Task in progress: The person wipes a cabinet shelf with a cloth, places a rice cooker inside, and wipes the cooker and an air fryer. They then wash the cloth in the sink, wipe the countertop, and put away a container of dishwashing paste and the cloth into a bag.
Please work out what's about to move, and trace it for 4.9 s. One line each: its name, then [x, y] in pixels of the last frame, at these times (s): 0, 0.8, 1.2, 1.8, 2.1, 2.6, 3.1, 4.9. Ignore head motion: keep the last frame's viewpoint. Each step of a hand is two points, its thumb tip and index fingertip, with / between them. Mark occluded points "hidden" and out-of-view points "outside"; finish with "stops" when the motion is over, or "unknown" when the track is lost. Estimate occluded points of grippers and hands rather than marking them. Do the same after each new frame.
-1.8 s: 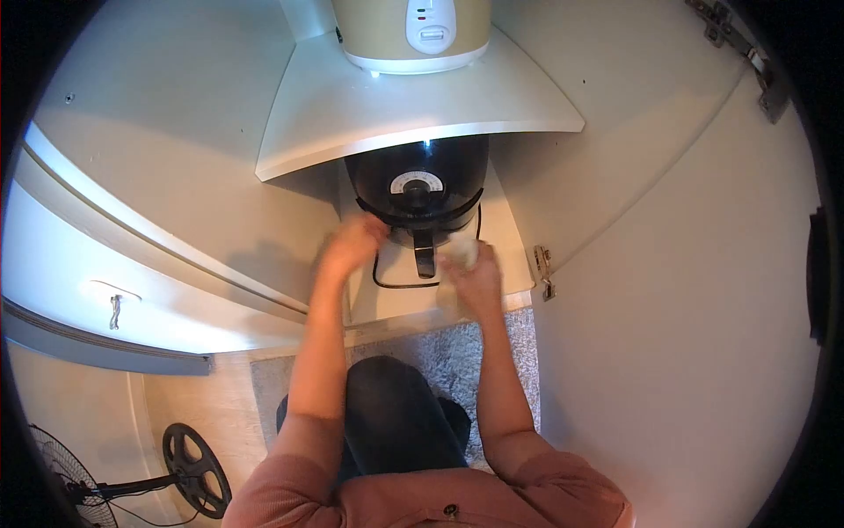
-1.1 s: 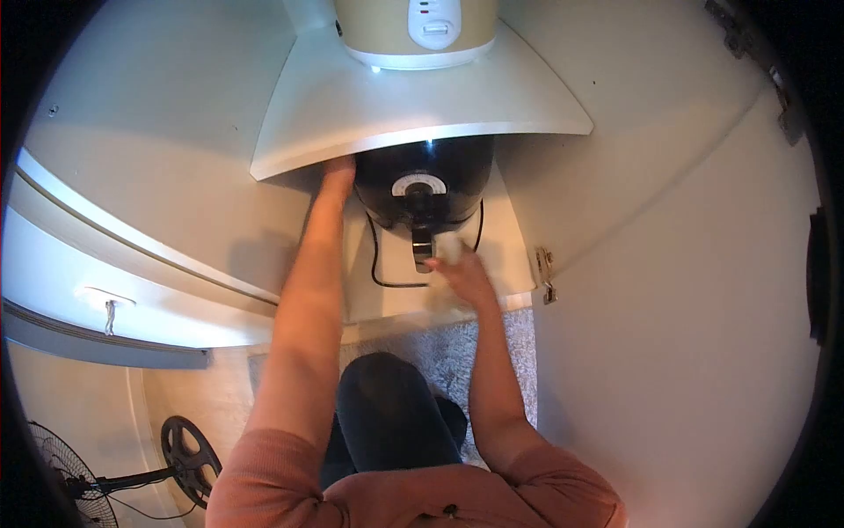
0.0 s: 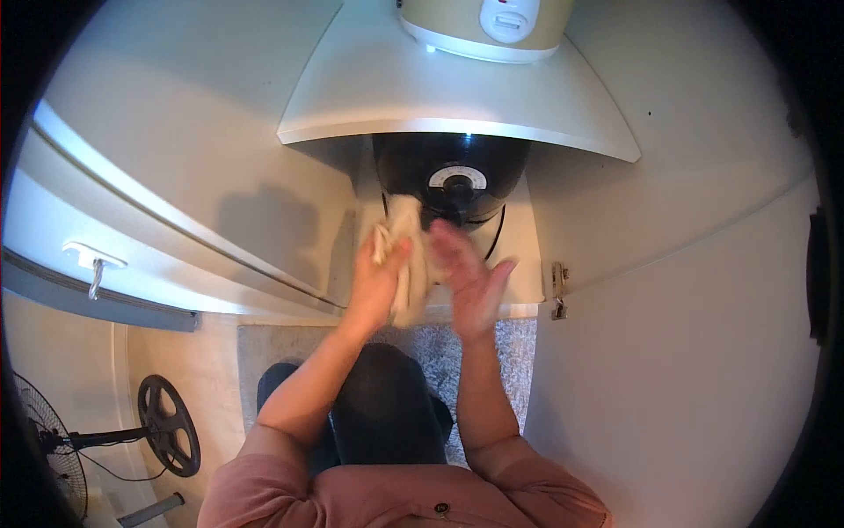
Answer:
beige cloth: [405, 257] [382, 247] [381, 265] [487, 275] [448, 303] [300, 399] hidden hidden
black air fryer power cord: [496, 240] [437, 287] [448, 272] [467, 234] [452, 285] [437, 292] stops
cabinet door with a hook: [105, 248] [105, 248] [105, 248] [105, 248] [105, 248] [105, 248] [105, 248] [85, 424]
left hand: [404, 244]/[392, 219] [413, 253]/[421, 236] [379, 278]/[366, 252] [505, 293]/[509, 282] [421, 380]/[417, 378] [287, 399]/[304, 398] unknown
right hand: [482, 254]/[452, 225] [454, 287]/[461, 274] [485, 283]/[485, 273] [509, 238]/[507, 227] [487, 293]/[488, 278] [302, 359]/[338, 293] unknown

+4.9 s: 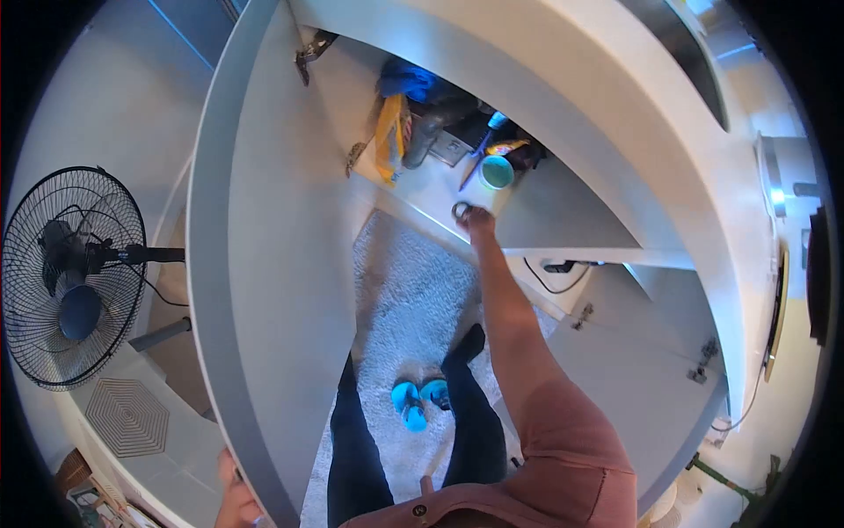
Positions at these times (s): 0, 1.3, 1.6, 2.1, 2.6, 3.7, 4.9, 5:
beige cloth: hidden [589, 383] [700, 494] [706, 478] [615, 524] hidden hidden hidden
cabinet door with a hook: [270, 264] [485, 197] [546, 195] [546, 195] hidden hidden hidden hidden
dark gray cloth: [528, 2] [528, 2] [528, 2] [528, 2] [498, 25] hidden outside outside
left hand: [259, 450]/[261, 447] [607, 355]/[645, 325] [717, 470]/[734, 450] [727, 112]/[716, 93] [489, 19]/[494, 14] unknown
right hand: [466, 205]/[464, 206] [631, 502]/[633, 493] [677, 509]/[680, 486] [732, 467]/[726, 455] outside unknown

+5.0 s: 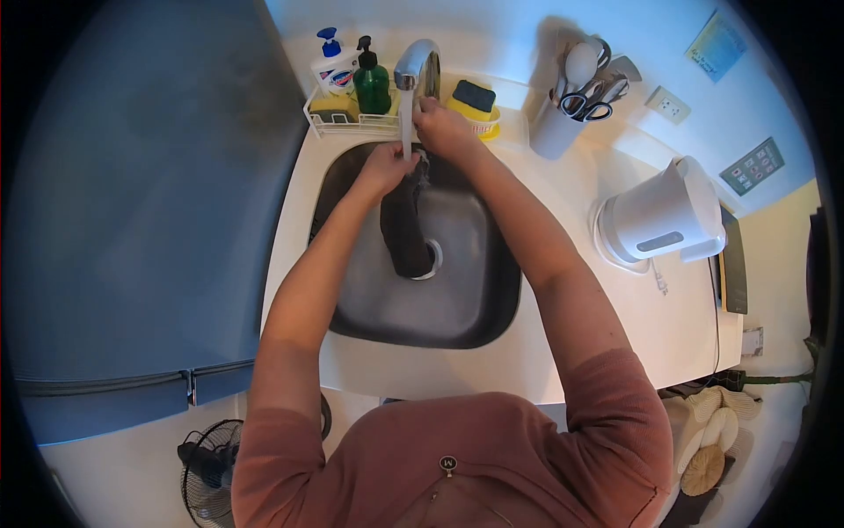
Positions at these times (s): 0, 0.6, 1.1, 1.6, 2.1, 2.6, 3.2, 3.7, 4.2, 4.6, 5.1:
dark gray cloth: [404, 222] [420, 237] [423, 233] [401, 220] [407, 212] [417, 210] [407, 216] [406, 205] [404, 202] [434, 225] [447, 243]
left hand: [419, 157]/[417, 160] [387, 172]/[397, 178] [397, 198]/[415, 207] [395, 200]/[410, 204] [417, 190]/[416, 195] [402, 190]/[401, 186] [394, 205]/[405, 204] [398, 181]/[414, 185] [392, 184]/[402, 183] [459, 215]/[450, 213] [500, 282]/[484, 276]
right hand: [422, 129]/[414, 113] [385, 180]/[399, 179] [384, 200]/[394, 202] [397, 204]/[402, 201] [406, 193]/[399, 198] [402, 187]/[411, 182] [412, 186]/[411, 186] [417, 163]/[413, 173] [410, 165]/[410, 165] [422, 181]/[407, 178] [420, 237]/[422, 241]

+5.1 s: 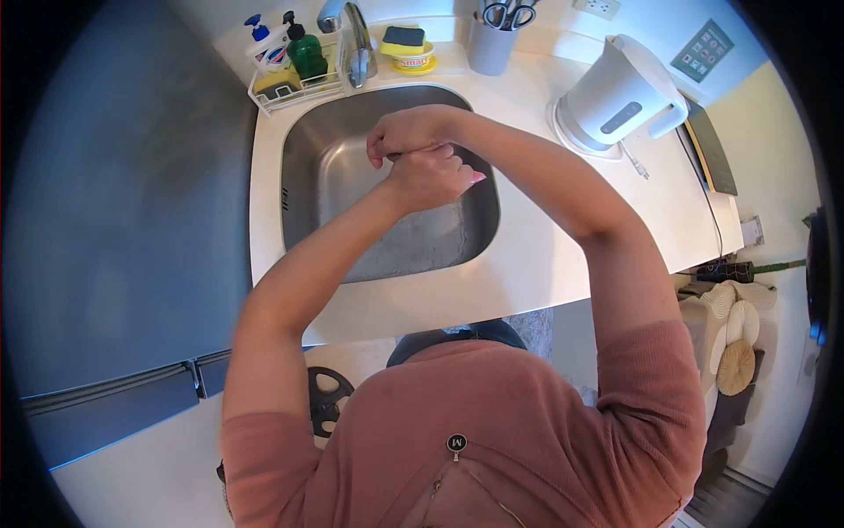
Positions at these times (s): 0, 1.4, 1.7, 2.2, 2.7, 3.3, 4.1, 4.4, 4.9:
dark gray cloth: [406, 156] [712, 228] [689, 190] [670, 137] [637, 116] [613, 93] [656, 231] [694, 185] [591, 241]
white kettle base with cord and plug: [580, 141] [580, 141] [580, 141] [596, 160] [592, 155] [594, 166] [599, 151] stops
left hand: [469, 181]/[452, 179] [452, 183]/[426, 164] [640, 203]/[641, 189] [635, 190]/[639, 183] [617, 189]/[624, 182] [611, 193]/[618, 186] [599, 176]/[609, 175] [591, 167]/[598, 169] [594, 159]/[598, 162]
right hand: [379, 159]/[383, 165] [704, 230]/[708, 225] [682, 172]/[687, 165] [658, 128]/[662, 117] [637, 107]/[628, 95] [599, 72]/[596, 68] [671, 212]/[660, 199] [686, 188]/[688, 181] [606, 260]/[605, 245]

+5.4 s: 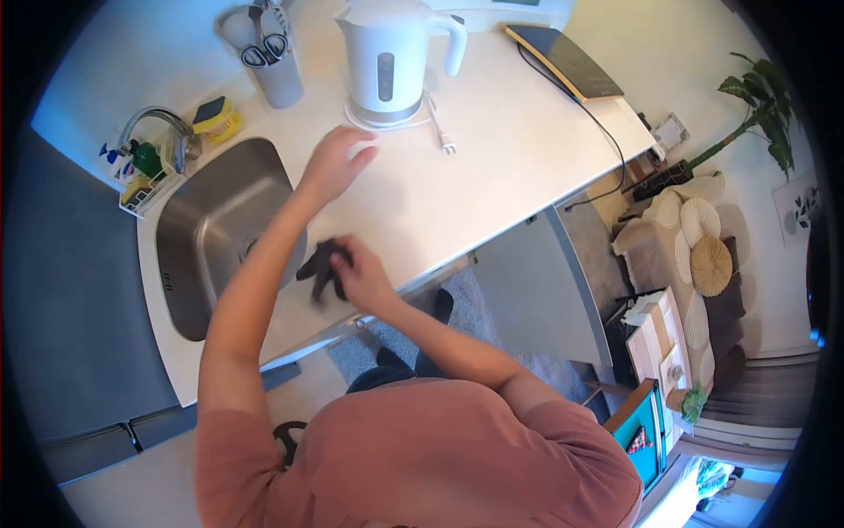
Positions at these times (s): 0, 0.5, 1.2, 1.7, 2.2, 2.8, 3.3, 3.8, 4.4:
dark gray cloth: [324, 267] [417, 219] [280, 197] [280, 197] [270, 233] [175, 231] [177, 204] [176, 219] [206, 222]
white electric kettle: [389, 63] [389, 63] [435, 37] [461, 16] stops
white kettle base with cord and plug: [390, 124] [390, 124] [439, 100] [462, 64] stops
left hand: [372, 152]/[370, 140] [450, 207]/[447, 176] [428, 105]/[392, 77] [338, 111]/[323, 100] [269, 253]/[263, 254] [175, 204]/[174, 201] [178, 184]/[174, 179] [166, 200]/[168, 192] [201, 225]/[206, 215]
right hand: [339, 259]/[334, 247] [458, 65]/[481, 50] [484, 22]/[492, 18] [501, 12]/[515, 4] [302, 107]/[292, 106] [176, 169]/[173, 165] [175, 166]/[176, 164] [186, 206]/[190, 197] [211, 203]/[218, 212]

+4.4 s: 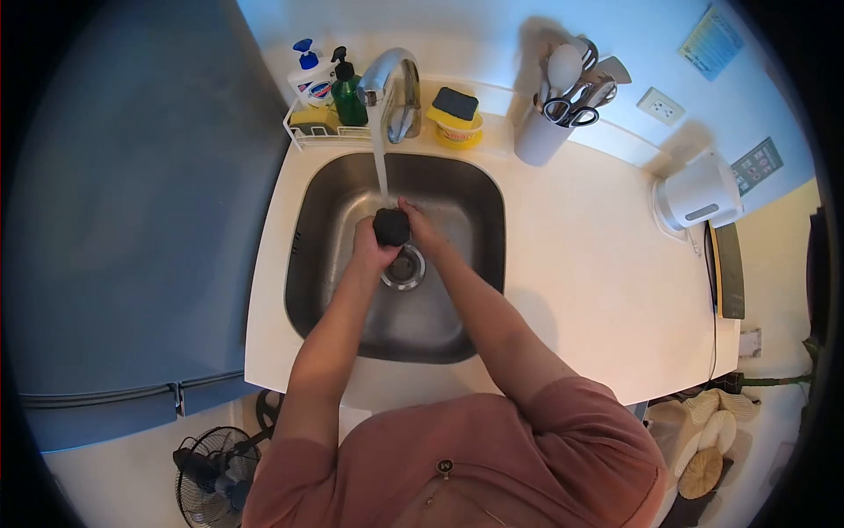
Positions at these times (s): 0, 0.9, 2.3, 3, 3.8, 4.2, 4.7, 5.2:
dark gray cloth: [390, 227] hidden [605, 268] [616, 250] [628, 242] stops
yellow and dark green sponge: [454, 106] [454, 106] [454, 106] [466, 98] [436, 197] [436, 164] [482, 134] [482, 134]
dishwashing paste tub: [456, 129] [456, 129] [456, 129] [456, 129] [454, 124] [498, 154] [572, 268] [572, 297]
yellow plastic lid: [459, 141] [459, 141] [459, 141] [459, 141] [474, 161] [483, 173] [548, 274] [502, 229]
left hand: [376, 217]/[387, 211] [418, 222]/[417, 216] [425, 152]/[404, 127] [475, 103]/[441, 86] [439, 203]/[403, 167] [437, 161]/[415, 158] [531, 211]/[515, 197] [500, 216]/[497, 209]
right hand: [397, 198]/[394, 208] [400, 200]/[398, 216] [670, 246]/[664, 264] [619, 217]/[629, 203] [453, 142]/[472, 98] [497, 172]/[519, 126] [568, 289]/[608, 239] [581, 327]/[587, 257]

